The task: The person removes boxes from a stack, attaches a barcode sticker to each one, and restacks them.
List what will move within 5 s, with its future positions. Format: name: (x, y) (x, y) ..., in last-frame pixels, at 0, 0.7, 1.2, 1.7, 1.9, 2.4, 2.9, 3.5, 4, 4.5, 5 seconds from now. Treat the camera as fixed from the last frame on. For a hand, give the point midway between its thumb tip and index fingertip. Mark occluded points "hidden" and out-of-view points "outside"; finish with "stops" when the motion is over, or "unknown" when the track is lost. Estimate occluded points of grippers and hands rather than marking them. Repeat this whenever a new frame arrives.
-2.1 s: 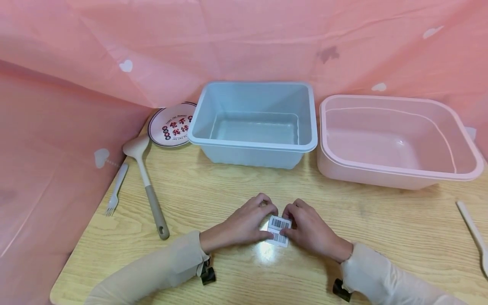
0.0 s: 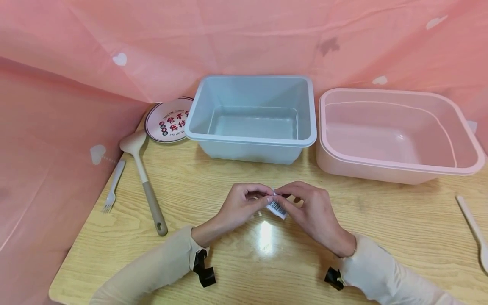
white barcode sticker: (278, 196) (280, 194) (283, 193) (286, 191) (288, 191) (293, 190) (293, 189) (293, 191) (288, 194) (280, 190) (279, 186)
white barcode sticker: (278, 208) (277, 208) (278, 209) (278, 211) (277, 212) (275, 214) (272, 220) stops
translucent sticker backing sheet: (278, 203) (278, 202) (279, 203) (279, 205) (278, 205) (277, 207) (273, 213) stops
left hand: (282, 198) (280, 198) (279, 201) (278, 203) (278, 204) (276, 207) (274, 213) (274, 204) (292, 194) (288, 187) (282, 189)
right hand: (282, 197) (288, 192) (293, 189) (299, 187) (301, 186) (308, 182) (307, 181) (306, 183) (300, 187) (290, 191) (294, 187)

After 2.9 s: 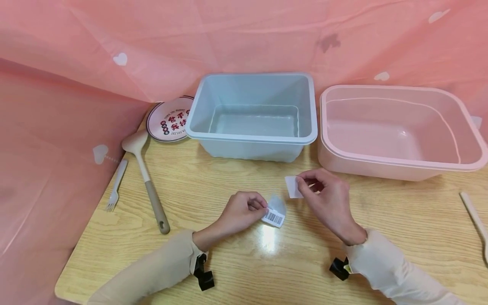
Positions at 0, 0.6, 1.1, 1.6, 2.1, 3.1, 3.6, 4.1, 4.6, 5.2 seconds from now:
white barcode sticker: (294, 187) (294, 189) (289, 192) (281, 188) (280, 184) (269, 172) (250, 156) (244, 151) stops
left hand: (275, 211) (275, 202) (293, 192) (289, 185) (283, 187) (269, 175) (251, 158) (246, 153) (244, 150) (244, 149)
right hand: (308, 179) (307, 181) (301, 185) (291, 189) (295, 185) (289, 176) (269, 159) (260, 155) stops

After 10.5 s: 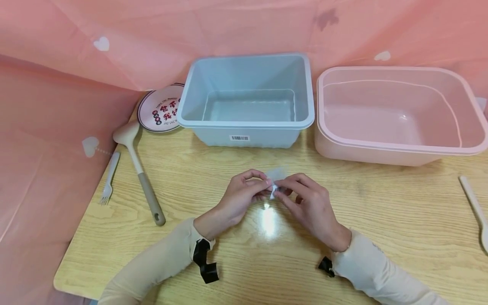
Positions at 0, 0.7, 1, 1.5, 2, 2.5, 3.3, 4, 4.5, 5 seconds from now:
white barcode sticker: (275, 191) (274, 195) (272, 198) (272, 195) (277, 203) (278, 220) (282, 207) (287, 187) (291, 185) (331, 174)
translucent sticker backing sheet: (275, 181) (276, 184) (274, 186) (274, 186) (269, 190) (267, 197) stops
left hand: (278, 181) (278, 185) (277, 186) (272, 186) (268, 186) (267, 189) (288, 210) (284, 189) (289, 184) (329, 171)
right hand: (283, 190) (283, 196) (283, 197) (285, 202) (290, 213) (293, 225) (294, 209) (308, 191) (311, 192) (354, 178)

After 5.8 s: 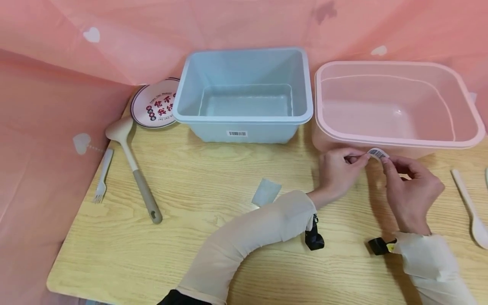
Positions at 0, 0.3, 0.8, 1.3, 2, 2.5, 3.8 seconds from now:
white barcode sticker: (377, 153) (379, 152) (379, 150) (376, 147) (375, 145) stops
left hand: (375, 154) (379, 152) (377, 145) (372, 145) (372, 144) (378, 148) (376, 145)
right hand: (395, 156) (398, 155) (400, 151) (398, 148) (398, 142) (392, 147) (394, 148)

